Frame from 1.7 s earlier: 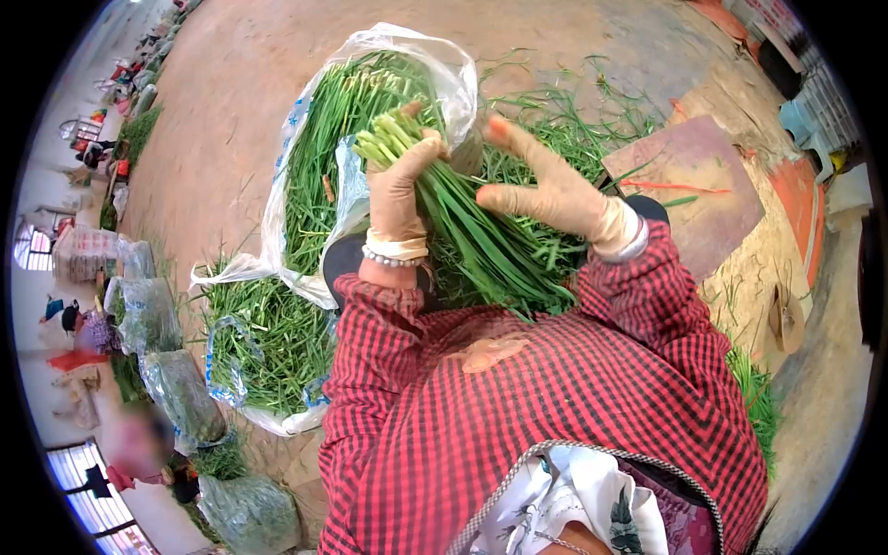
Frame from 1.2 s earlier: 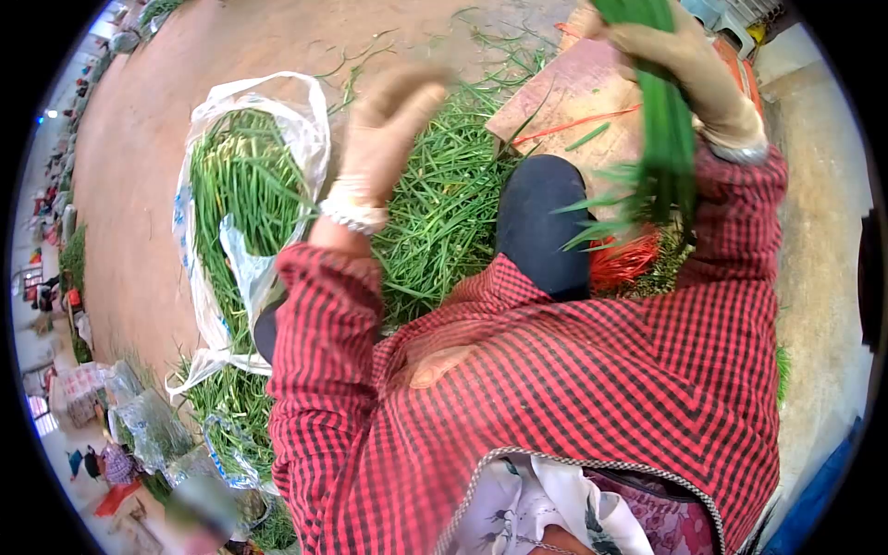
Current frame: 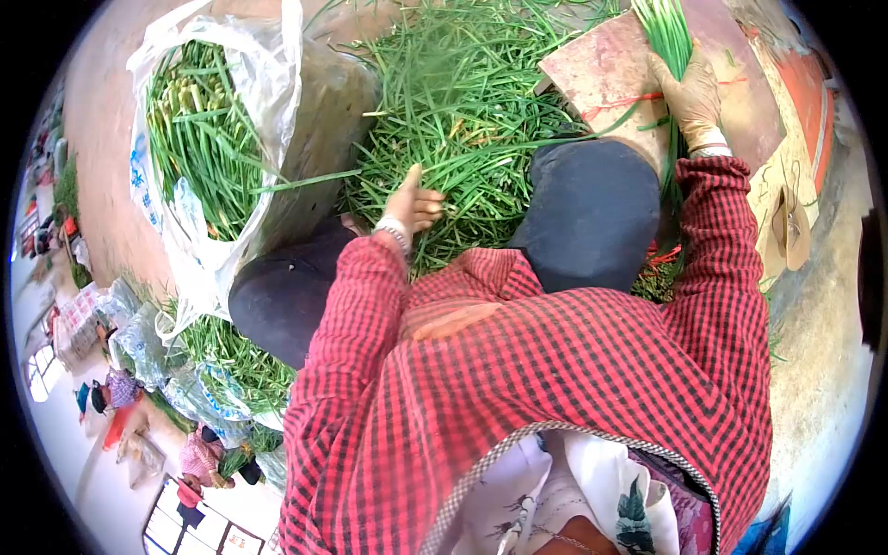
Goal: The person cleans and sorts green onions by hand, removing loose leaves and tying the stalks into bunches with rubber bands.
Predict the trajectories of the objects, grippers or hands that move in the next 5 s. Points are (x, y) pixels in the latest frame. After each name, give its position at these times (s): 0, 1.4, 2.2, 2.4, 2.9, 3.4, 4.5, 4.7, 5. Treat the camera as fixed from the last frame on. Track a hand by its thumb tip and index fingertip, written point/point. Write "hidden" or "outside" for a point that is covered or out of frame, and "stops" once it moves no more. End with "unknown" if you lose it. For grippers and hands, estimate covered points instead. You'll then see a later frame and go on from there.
bunch of green onions: (677, 90) (633, 63) stops
bunch of green onions: hidden (144, 165) (159, 141) (168, 141) (141, 192) (160, 244) (341, 294) (453, 256) (421, 158)
left hand: (415, 166)/(441, 196) (169, 179)/(131, 188) (169, 136)/(161, 131) (195, 132)/(162, 127) (148, 178)/(134, 169) (148, 250)/(140, 225) (244, 186)/(267, 153) (411, 195)/(471, 164) (431, 142)/(476, 124)
right hand: (652, 56)/(693, 40) (183, 114)/(184, 72) (161, 104)/(182, 62) (160, 97)/(182, 68) (90, 190)/(76, 152) (121, 297)/(120, 256) (410, 308)/(377, 183) (518, 248)/(495, 131) (416, 152)/(467, 68)

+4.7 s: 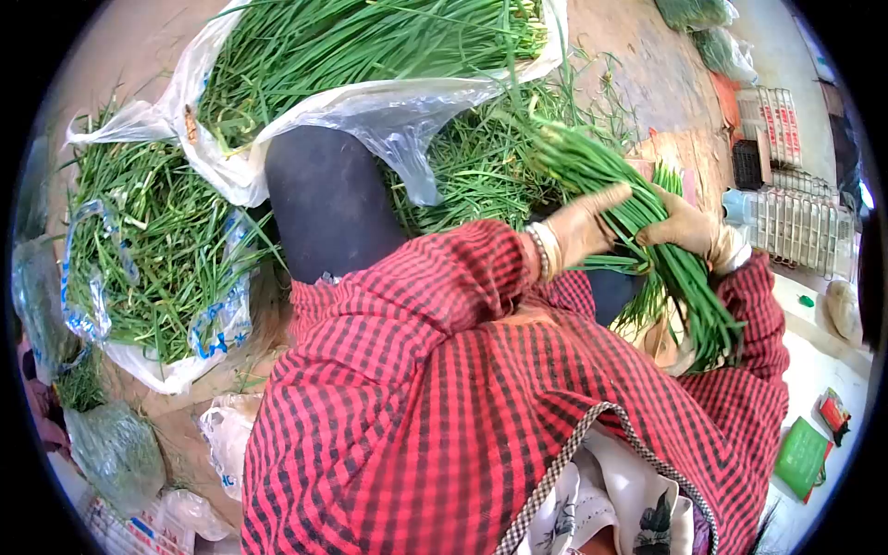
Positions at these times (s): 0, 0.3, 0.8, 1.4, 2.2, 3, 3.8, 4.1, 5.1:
bunch of green onions: (641, 222) (559, 167) (593, 159) (592, 165) (583, 155) (562, 132) (565, 165) (609, 170) (417, 203)
left hand: (622, 184)/(637, 192) (589, 165)/(604, 174) (614, 209)/(618, 222) (509, 159)/(531, 169) (590, 151)/(615, 158) (588, 167)/(593, 164) (558, 143)/(579, 162) (592, 204)/(592, 209) (425, 309)/(415, 277)
right hand: (638, 239)/(623, 184) (540, 160)/(566, 138) (606, 183)/(598, 169) (603, 186)/(598, 177) (561, 154)/(578, 159) (580, 169)/(567, 114) (573, 211)/(585, 176) (619, 215)/(592, 202) (559, 174)/(562, 112)

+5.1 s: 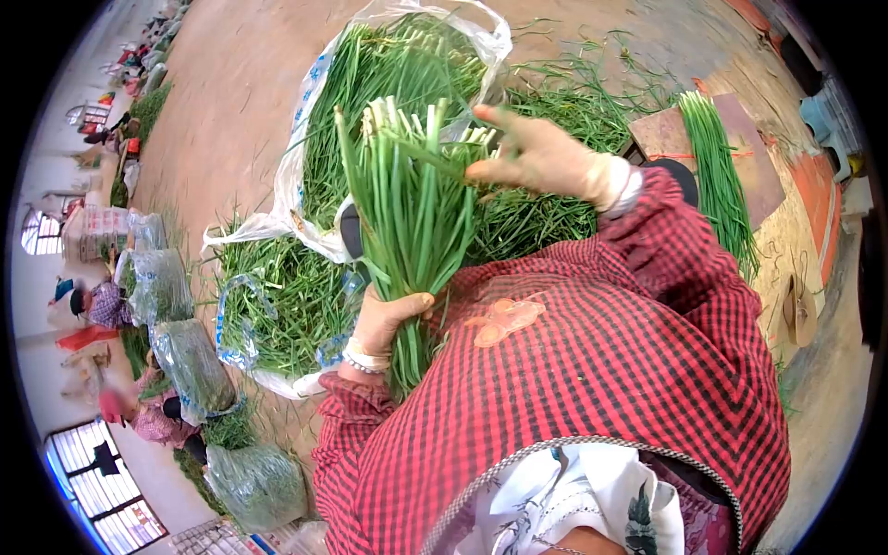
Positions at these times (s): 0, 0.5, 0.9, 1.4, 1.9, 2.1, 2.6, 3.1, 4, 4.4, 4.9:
bunch of green onions: (413, 229) (430, 239) (444, 231) (445, 229) (427, 224) (427, 220) (432, 202) (413, 223) (427, 247) (422, 247) (429, 257)
left hand: (429, 297)/(425, 278) (432, 316)/(432, 296) (448, 310)/(442, 282) (431, 298)/(421, 275) (424, 297)/(415, 275) (417, 286)/(401, 264) (407, 254)/(386, 202) (369, 277)/(363, 222) (372, 282)/(386, 229) (369, 285)/(368, 237) (371, 283)/(387, 241)
right hand: (475, 166)/(479, 119) (563, 78)/(550, 81) (489, 180)/(483, 181) (516, 98)/(520, 103) (631, 47)/(624, 45) (600, 71)/(586, 68) (493, 171)/(487, 180) (600, 117)/(604, 102) (515, 255)/(506, 243) (595, 136)/(596, 145) (456, 244)/(464, 226)

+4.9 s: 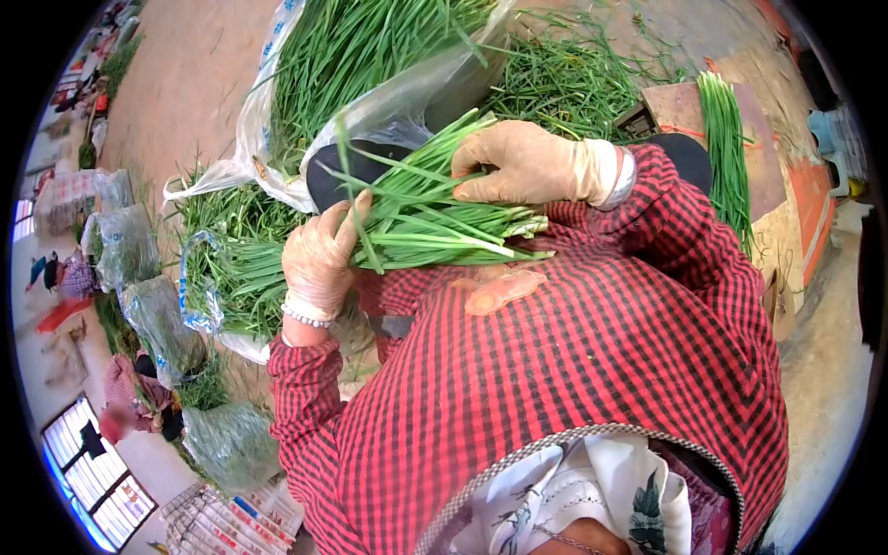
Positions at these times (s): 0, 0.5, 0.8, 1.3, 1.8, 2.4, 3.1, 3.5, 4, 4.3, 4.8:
bunch of green onions: (416, 211) (414, 190) (420, 178) (453, 180) (461, 198) (446, 178) (443, 165) (441, 172) (416, 152) (416, 147) (390, 158)
left hand: (347, 239)/(368, 191) (356, 234)/(349, 184) (367, 237)/(358, 179) (394, 240)/(390, 183) (404, 246)/(402, 187) (394, 242)/(386, 186) (413, 241)/(389, 187) (423, 244)/(402, 188) (406, 230)/(421, 208) (426, 230)/(419, 201) (382, 225)/(404, 207)
right hand: (456, 200)/(463, 178) (599, 139)/(601, 109) (503, 141)/(511, 116) (561, 98)/(559, 77) (594, 134)/(587, 124) (535, 127)/(528, 138) (536, 100)/(526, 85) (650, 81)/(639, 59) (610, 78)/(598, 77) (511, 85)/(544, 87) (603, 55)/(609, 57)

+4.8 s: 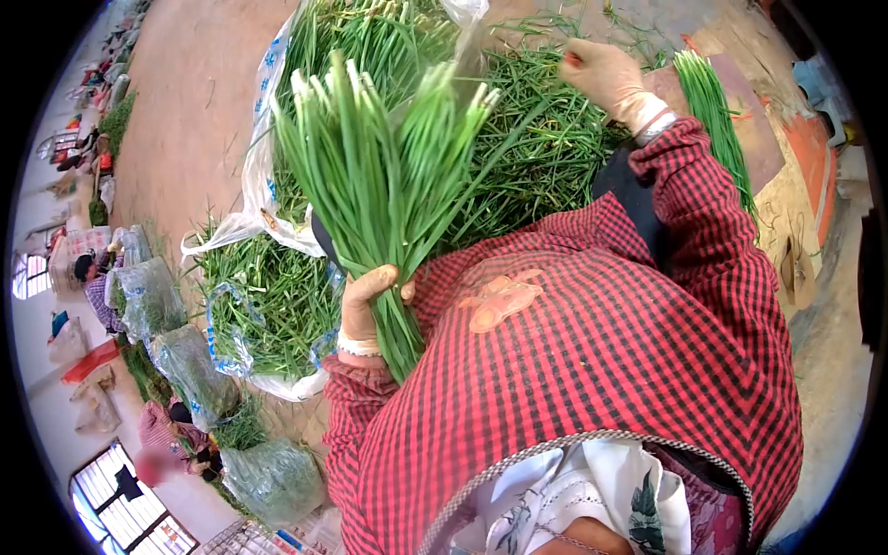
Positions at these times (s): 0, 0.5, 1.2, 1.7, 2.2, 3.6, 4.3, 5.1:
bunch of green onions: (382, 201) (385, 199) (398, 196) (418, 191) (412, 199) (573, 99) (551, 120) (520, 149)
left hand: (383, 264)/(402, 243) (387, 263)/(418, 244) (422, 255)/(428, 232) (433, 248)/(440, 233) (414, 250)/(436, 238) (499, 95)/(496, 70) (430, 79)/(457, 56) (406, 83)/(428, 49)
right hand: (566, 62)/(573, 61) (491, 89)/(487, 98) (420, 167)/(425, 108) (454, 134)/(458, 126) (555, 11)/(525, 15) (578, 119)/(547, 89) (574, 140)/(531, 122) (508, 91)/(496, 67)

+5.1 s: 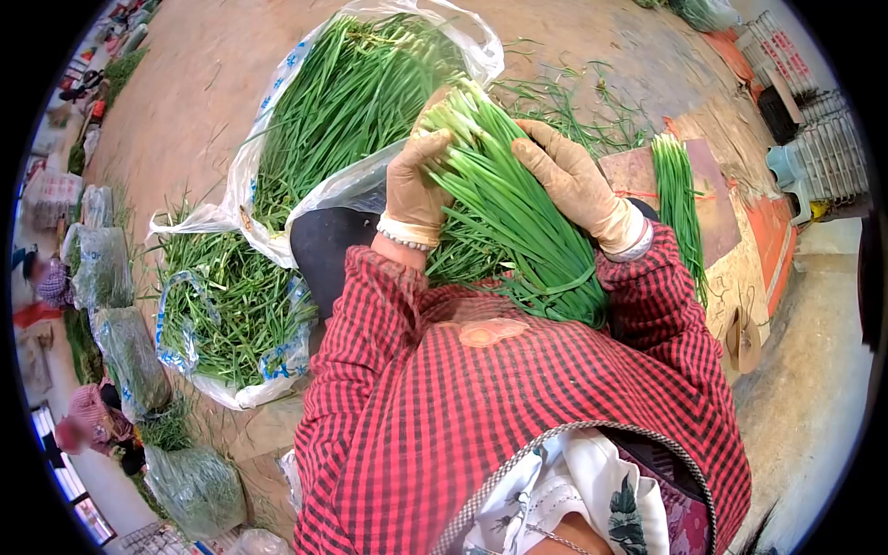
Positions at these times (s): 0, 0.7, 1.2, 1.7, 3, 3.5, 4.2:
bunch of green onions: (513, 201) (498, 221) (503, 229) (501, 233) (502, 192) (376, 139) (366, 209)
left hand: (435, 120)/(455, 95) (428, 124)/(459, 94) (420, 110)/(454, 97) (432, 106)/(456, 100) (405, 76)/(413, 56) (211, 70)/(219, 54) (209, 141)/(214, 97)
right hand: (517, 149)/(506, 126) (496, 183)/(482, 165) (463, 165)/(472, 149) (450, 150)/(454, 137) (601, 44)/(582, 38) (524, 233)/(528, 225) (526, 223)/(525, 201)

